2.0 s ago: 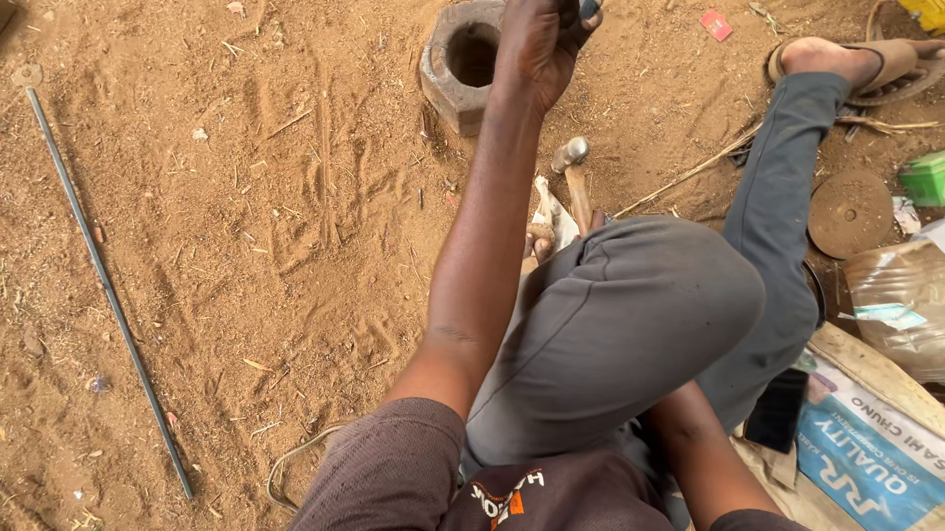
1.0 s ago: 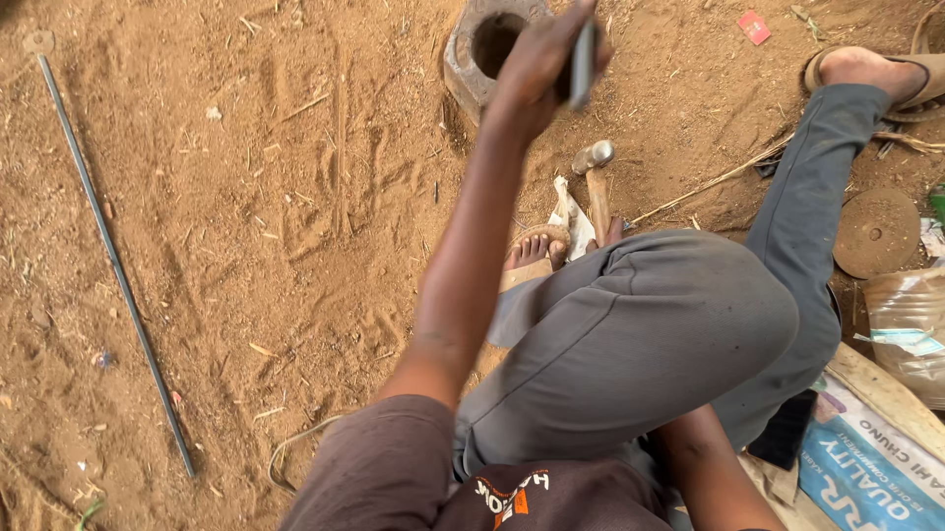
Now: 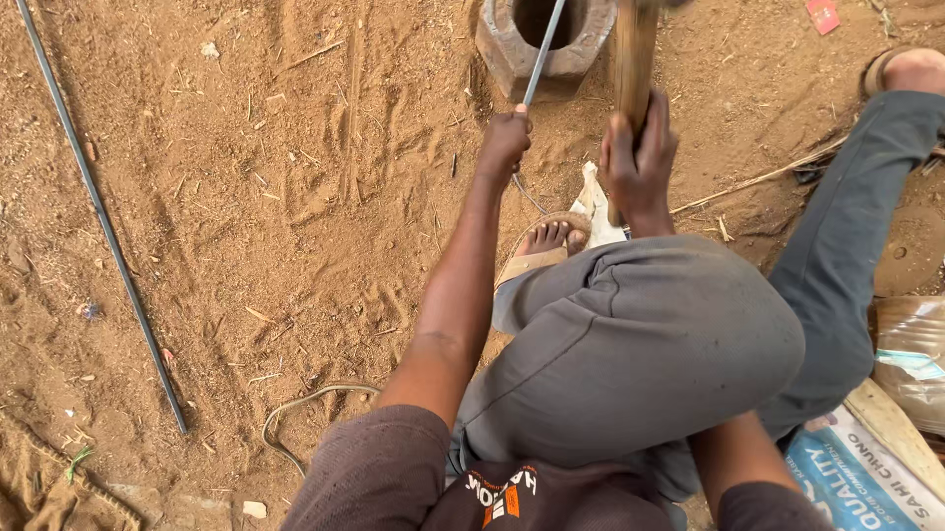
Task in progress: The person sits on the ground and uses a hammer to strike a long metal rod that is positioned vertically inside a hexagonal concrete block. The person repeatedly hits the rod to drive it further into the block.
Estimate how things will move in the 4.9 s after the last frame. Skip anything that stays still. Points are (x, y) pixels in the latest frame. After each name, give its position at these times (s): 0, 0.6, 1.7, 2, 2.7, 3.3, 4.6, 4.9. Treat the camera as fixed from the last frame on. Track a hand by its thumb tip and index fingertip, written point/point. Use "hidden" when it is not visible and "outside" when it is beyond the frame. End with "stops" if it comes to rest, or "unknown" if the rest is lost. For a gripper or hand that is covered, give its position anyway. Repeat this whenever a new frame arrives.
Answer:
long grey metal rod: (549, 37) (546, 48) (514, 156) (511, 164) (505, 180) (493, 179) stops
wooden-handled hammer: (635, 74) (613, 47) (576, 39) (591, 32) (628, 31) (629, 31) (606, 32) (598, 38)
left hand: (524, 117)/(530, 130) (515, 141)/(519, 170) (444, 353)/(447, 372) (437, 373)/(434, 385) (425, 408)/(423, 424) (421, 419)/(424, 436) stops
right hand: (617, 116)/(624, 92) (601, 62)/(608, 47) (565, 58)/(597, 16) (582, 46)/(603, 20) (617, 14)/(617, 6) outside/(607, 3) outside/(583, 9) (586, 20)/(592, 13)

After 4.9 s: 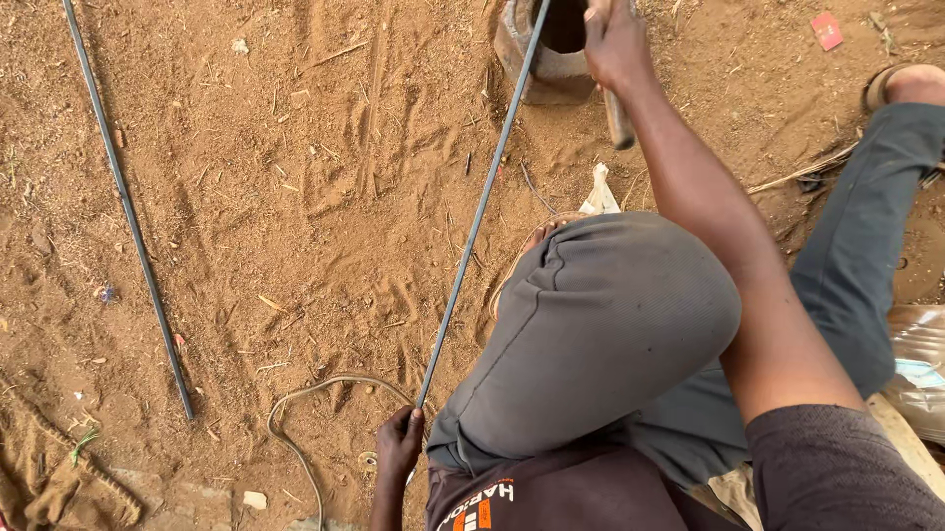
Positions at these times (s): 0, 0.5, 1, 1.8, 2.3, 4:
long grey metal rod: (492, 177) (517, 96) (629, 31) (635, 0) (569, 67) (549, 60)
wooden-handled hammer: (605, 37) (628, 88) (632, 95) (631, 93) (630, 95) (612, 44)
left hand: (420, 409)/(423, 424) (468, 267)/(476, 280) outside/(651, 10) outside (551, 131)/(576, 157) (537, 119)/(544, 133)
right hand: (594, 18)/(599, 12) (623, 119)/(634, 118) (621, 124)/(640, 123) (621, 129)/(640, 120) (619, 128)/(637, 115) (606, 61)/(617, 49)

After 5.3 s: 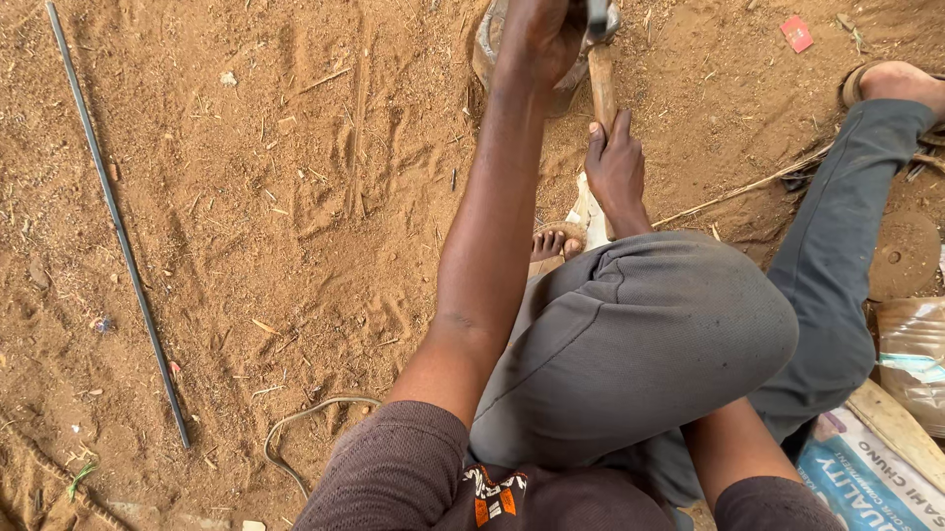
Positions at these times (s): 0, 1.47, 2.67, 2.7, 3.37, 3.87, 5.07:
long grey metal rod: (596, 15) (530, 70) (567, 22) (568, 20) (537, 44) (517, 85) (493, 180)
wooden-handled hammer: (604, 91) (564, 60) (607, 93) (606, 93) (590, 39) (595, 33) (584, 37)
left hand: outside (529, 103)/(540, 108) unknown
right hand: (597, 128)/(611, 126) (563, 90)/(582, 74) (599, 130)/(615, 128) (599, 130)/(614, 128) (580, 67)/(595, 48) (583, 35)/(593, 9) (583, 38)/(600, 25)

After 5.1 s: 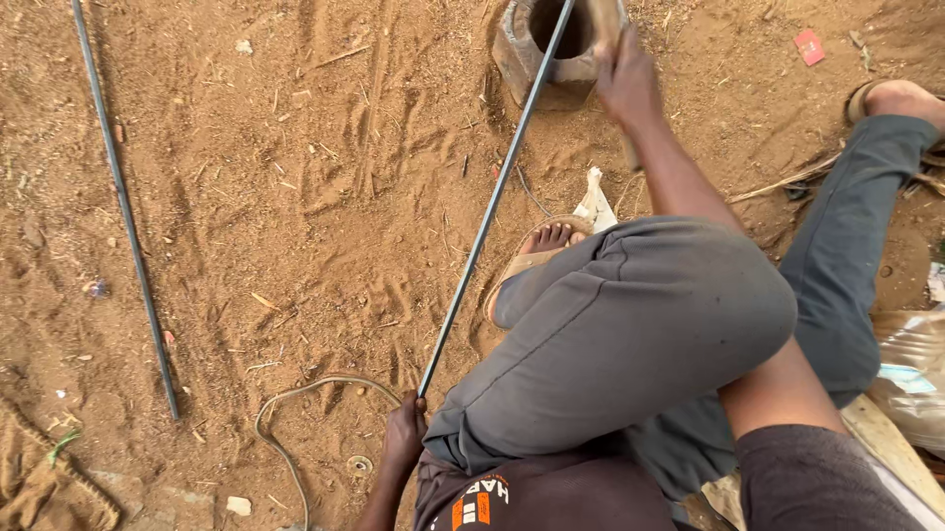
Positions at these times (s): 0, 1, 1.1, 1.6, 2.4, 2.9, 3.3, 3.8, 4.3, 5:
long grey metal rod: (503, 174) (530, 121) (548, 86) (551, 69) (560, 35) (572, 57) (633, 31) outside outside (603, 46)
wooden-handled hammer: (608, 37) (624, 85) (626, 84) (627, 85) (630, 88) (628, 88) (628, 84) (632, 99) (631, 107) (627, 90)
left hand: (421, 399)/(423, 406) (434, 318)/(431, 324) (464, 259)/(459, 265) outside (568, 23)/(578, 14) (524, 166)/(535, 174) (613, 60)/(648, 55) outside outside (590, 108)/(607, 121)
right hand: (608, 37)/(624, 26) (616, 122)/(626, 128) (617, 122)/(626, 128) (620, 121)/(628, 129) (622, 125)/(641, 114) (621, 128)/(629, 132) (620, 129)/(628, 127) (619, 122)/(630, 126) (617, 126)/(627, 131) (618, 128)/(625, 134)

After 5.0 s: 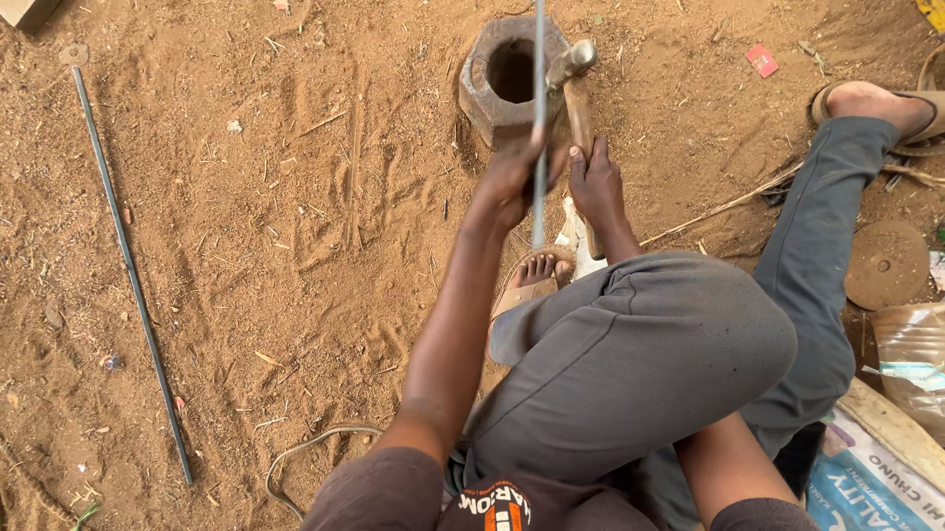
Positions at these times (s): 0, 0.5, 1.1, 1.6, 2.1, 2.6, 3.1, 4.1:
long grey metal rod: (540, 81) (515, 89) (484, 172) (485, 196) (486, 192) (486, 201) (487, 198) (471, 243)
wooden-handled hammer: (579, 115) (581, 118) (583, 68) (547, 66) (563, 53) (575, 64) (589, 55) (572, 50)
left hand: (539, 138)/(557, 147) (502, 171)/(515, 181) (438, 378)/(436, 388) (439, 410)/(437, 420) (434, 417)/(432, 424) (431, 422)/(429, 424) (427, 424)/(424, 420) (429, 425)/(437, 438)
right hand: (576, 151)/(584, 155) (576, 152)/(586, 152) (573, 82)/(578, 69) (534, 64)/(544, 60) (554, 51)/(559, 40) (564, 47)/(562, 41) (578, 26)/(590, 6) (561, 10)/(558, 24)

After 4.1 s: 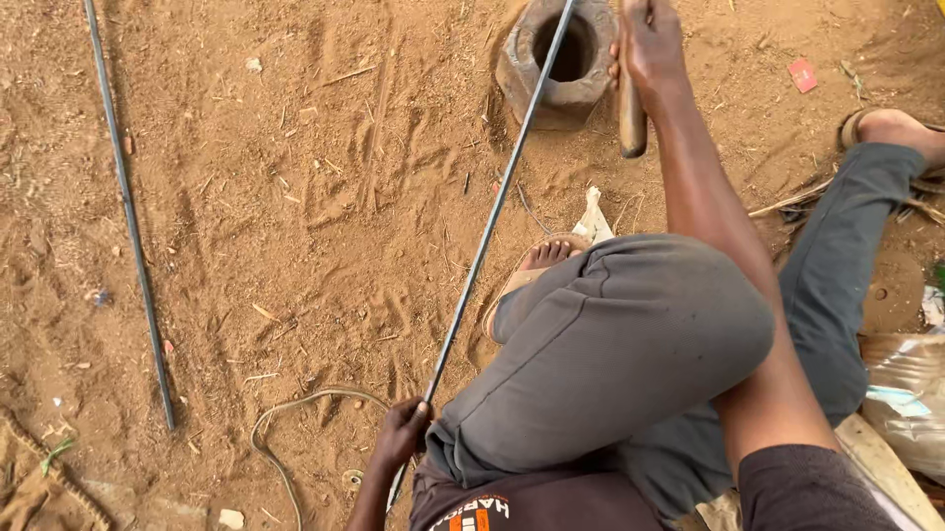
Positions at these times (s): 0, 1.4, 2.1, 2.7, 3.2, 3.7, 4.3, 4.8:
long grey metal rod: (489, 229) (469, 201) (467, 201) (564, 80) (591, 68) (582, 61) (594, 23) (597, 17)
wooden-handled hammer: (632, 44) (652, 24) (619, 84) (620, 96) (619, 99) stops
left hand: (425, 405)/(430, 419) (407, 410)/(401, 408) (411, 406)/(408, 408) (521, 180)/(527, 196) (548, 180)/(558, 187) (551, 181)/(555, 185) (540, 179)/(547, 183) (541, 181)/(549, 184)
right hand: (630, 0)/(621, 15) outside (611, 109)/(612, 108) (612, 132)/(622, 128) (609, 135)/(617, 134) (605, 135)/(615, 137) (603, 139)/(621, 131) (601, 142)/(613, 142)

